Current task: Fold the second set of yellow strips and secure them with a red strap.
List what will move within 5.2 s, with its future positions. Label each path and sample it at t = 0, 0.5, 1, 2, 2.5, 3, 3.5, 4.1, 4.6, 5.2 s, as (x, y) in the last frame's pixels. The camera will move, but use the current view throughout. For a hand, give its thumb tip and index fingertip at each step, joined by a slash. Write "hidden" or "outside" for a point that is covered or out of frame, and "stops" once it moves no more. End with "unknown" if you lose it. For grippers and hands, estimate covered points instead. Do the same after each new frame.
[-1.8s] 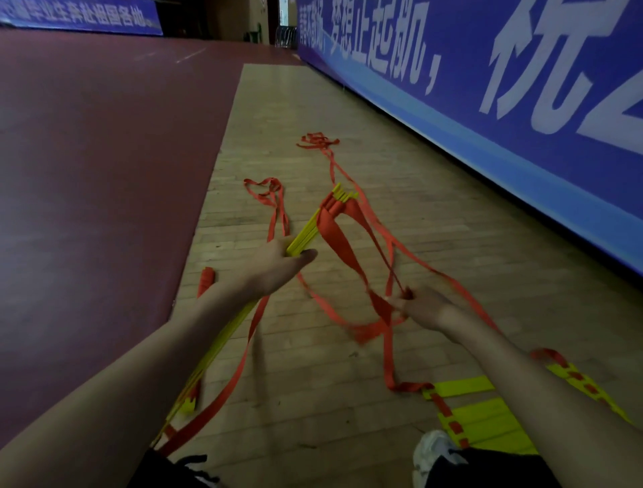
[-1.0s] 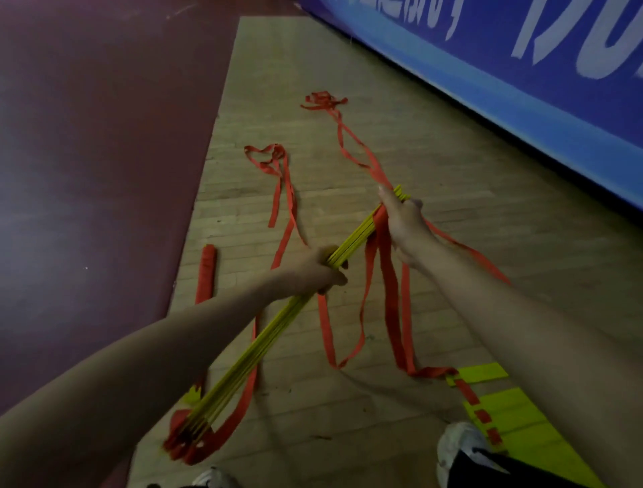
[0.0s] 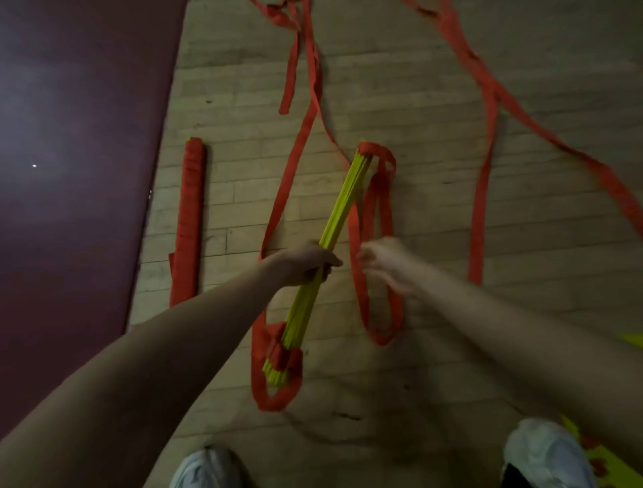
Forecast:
bundle of yellow strips with red strap: (321, 257) (318, 261) (331, 261) (352, 268) (310, 260) hidden hidden hidden hidden outside
left hand: (340, 265)/(334, 260) (337, 242)/(334, 245) (356, 260)/(349, 269) (396, 235)/(386, 261) (463, 226)/(341, 314) unknown
right hand: (359, 246)/(355, 250) (309, 346)/(302, 335) (377, 283)/(378, 274) (388, 199)/(419, 192) (601, 217)/outside unknown

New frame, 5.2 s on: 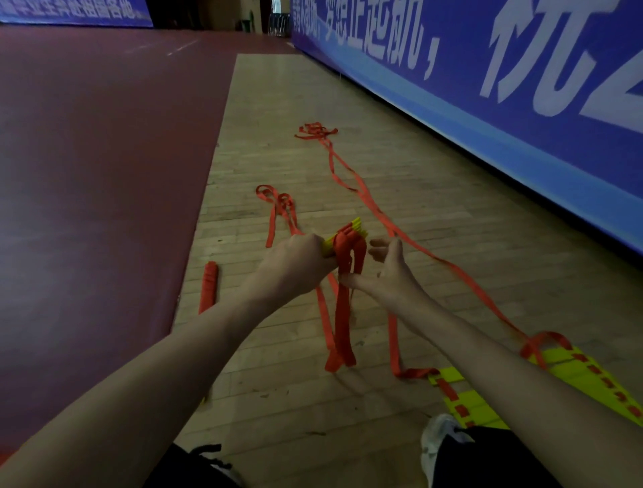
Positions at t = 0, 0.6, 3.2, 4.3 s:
bundle of yellow strips with red strap: (236, 307) (269, 298) (297, 322) (294, 315)
left hand: (341, 254)/(322, 261) (340, 250)/(326, 267) (356, 273)/(371, 233) (352, 248)/(352, 232)
right hand: (337, 274)/(365, 248) (350, 256)/(355, 255) (370, 233)/(377, 235) (366, 252)/(379, 243)

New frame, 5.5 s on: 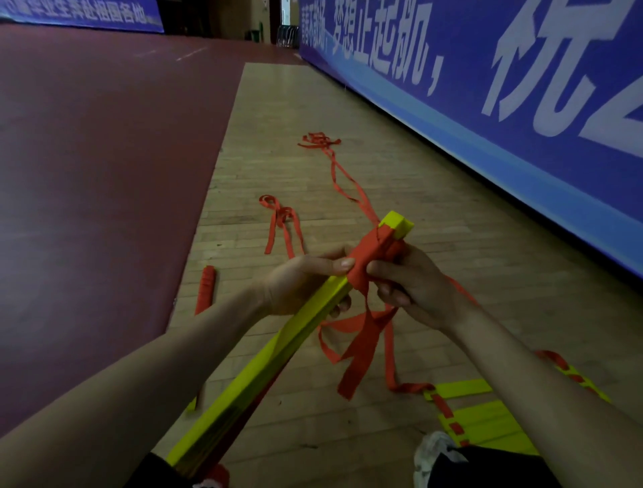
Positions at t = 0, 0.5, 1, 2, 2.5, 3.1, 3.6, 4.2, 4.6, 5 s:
bundle of yellow strips with red strap: (299, 327) (296, 316) (292, 321) (273, 304) (275, 298) (293, 308) (300, 302) (283, 307) (275, 298) (275, 294)
right hand: (357, 270)/(364, 261) (372, 244)/(368, 246) (358, 250)/(368, 247) (372, 244)/(368, 256) (353, 262)/(354, 266) (353, 267)/(365, 252) (363, 240)/(363, 235) (353, 262)/(360, 259) (357, 264)/(363, 254) (354, 263)/(351, 280)

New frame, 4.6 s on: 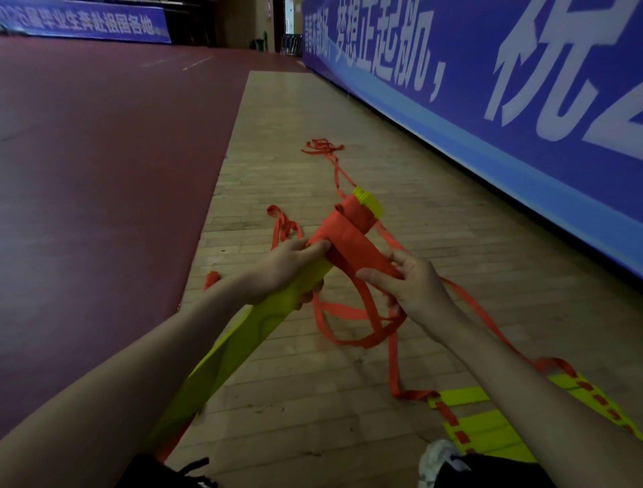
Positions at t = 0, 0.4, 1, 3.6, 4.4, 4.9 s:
bundle of yellow strips with red strap: (276, 305) (276, 301) (283, 300) (302, 297) (291, 290) (307, 297)
left hand: (331, 240)/(330, 262) (333, 242)/(329, 281) (342, 272)/(333, 274) (361, 270)/(330, 296) (337, 252)/(320, 281) (335, 259)/(327, 292)
right hand: (358, 270)/(364, 261) (355, 270)/(352, 287) (350, 279)/(353, 287) (354, 251)/(369, 264) (365, 258)/(363, 267) (361, 267)/(357, 244)

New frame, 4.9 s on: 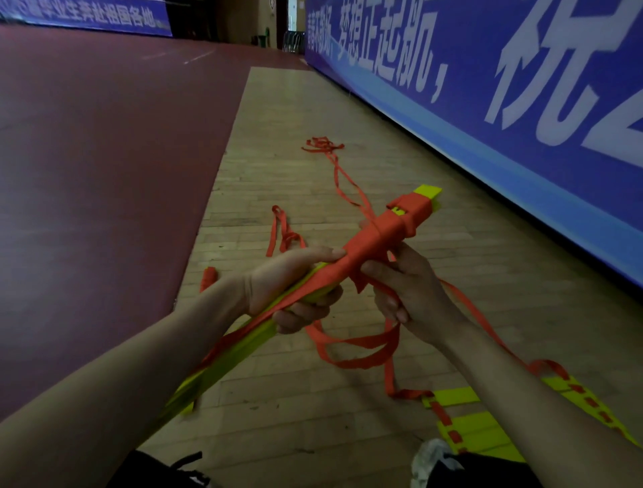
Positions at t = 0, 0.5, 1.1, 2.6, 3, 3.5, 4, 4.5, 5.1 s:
bundle of yellow strips with red strap: (306, 294) (306, 291) (298, 293) (306, 301) (320, 286) (320, 277) (329, 284) (323, 266) (335, 271)
left hand: (335, 256)/(326, 289) (366, 277)/(350, 282) (353, 263)/(341, 279) (346, 273)/(341, 283) (354, 292)/(338, 271) (333, 273)/(341, 253) (350, 277)/(349, 264) (344, 276)/(356, 266) (355, 275)/(378, 279)
right hand: (361, 264)/(358, 241) (361, 247)/(364, 251) (355, 249)/(365, 263) (368, 262)/(361, 259) (381, 237)/(384, 239) (396, 225)/(404, 240) (397, 247)/(399, 257) (385, 234)/(394, 245) (406, 229)/(398, 242)

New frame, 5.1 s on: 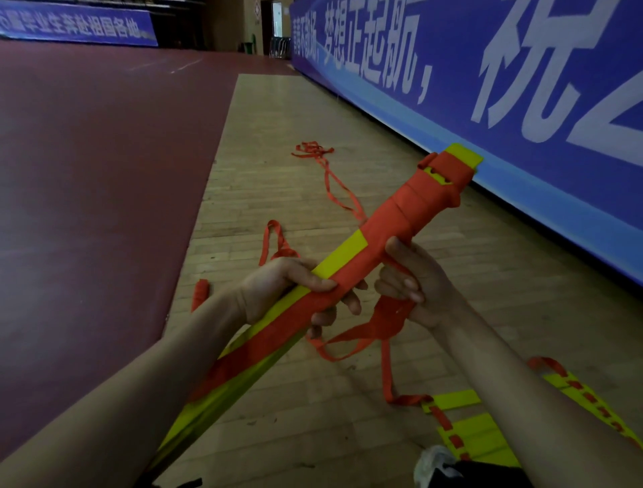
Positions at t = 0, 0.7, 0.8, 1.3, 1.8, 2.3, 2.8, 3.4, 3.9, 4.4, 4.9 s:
bundle of yellow strips with red strap: (320, 289) (330, 282) (322, 285) (309, 285) (324, 286) (326, 300) (327, 297) (310, 290) (311, 289) (330, 301) (334, 305)
left hand: (340, 291)/(365, 293) (350, 283)/(363, 244) (342, 283)/(353, 245) (333, 274)/(335, 259) (340, 279)/(361, 274) (361, 317)/(350, 305) (340, 299)/(335, 283) (331, 292)/(330, 287) (329, 279)/(343, 291) (337, 280)/(343, 290) (360, 316)/(349, 286)
right hand: (388, 244)/(382, 256) (379, 238)/(385, 255) (375, 246)/(376, 258) (375, 252)/(378, 266) (380, 252)/(372, 245) (377, 241)/(383, 261) (378, 239)/(385, 257) (361, 267)/(364, 270) (366, 258)/(371, 270) (377, 258)/(372, 269) (378, 253)/(388, 260)

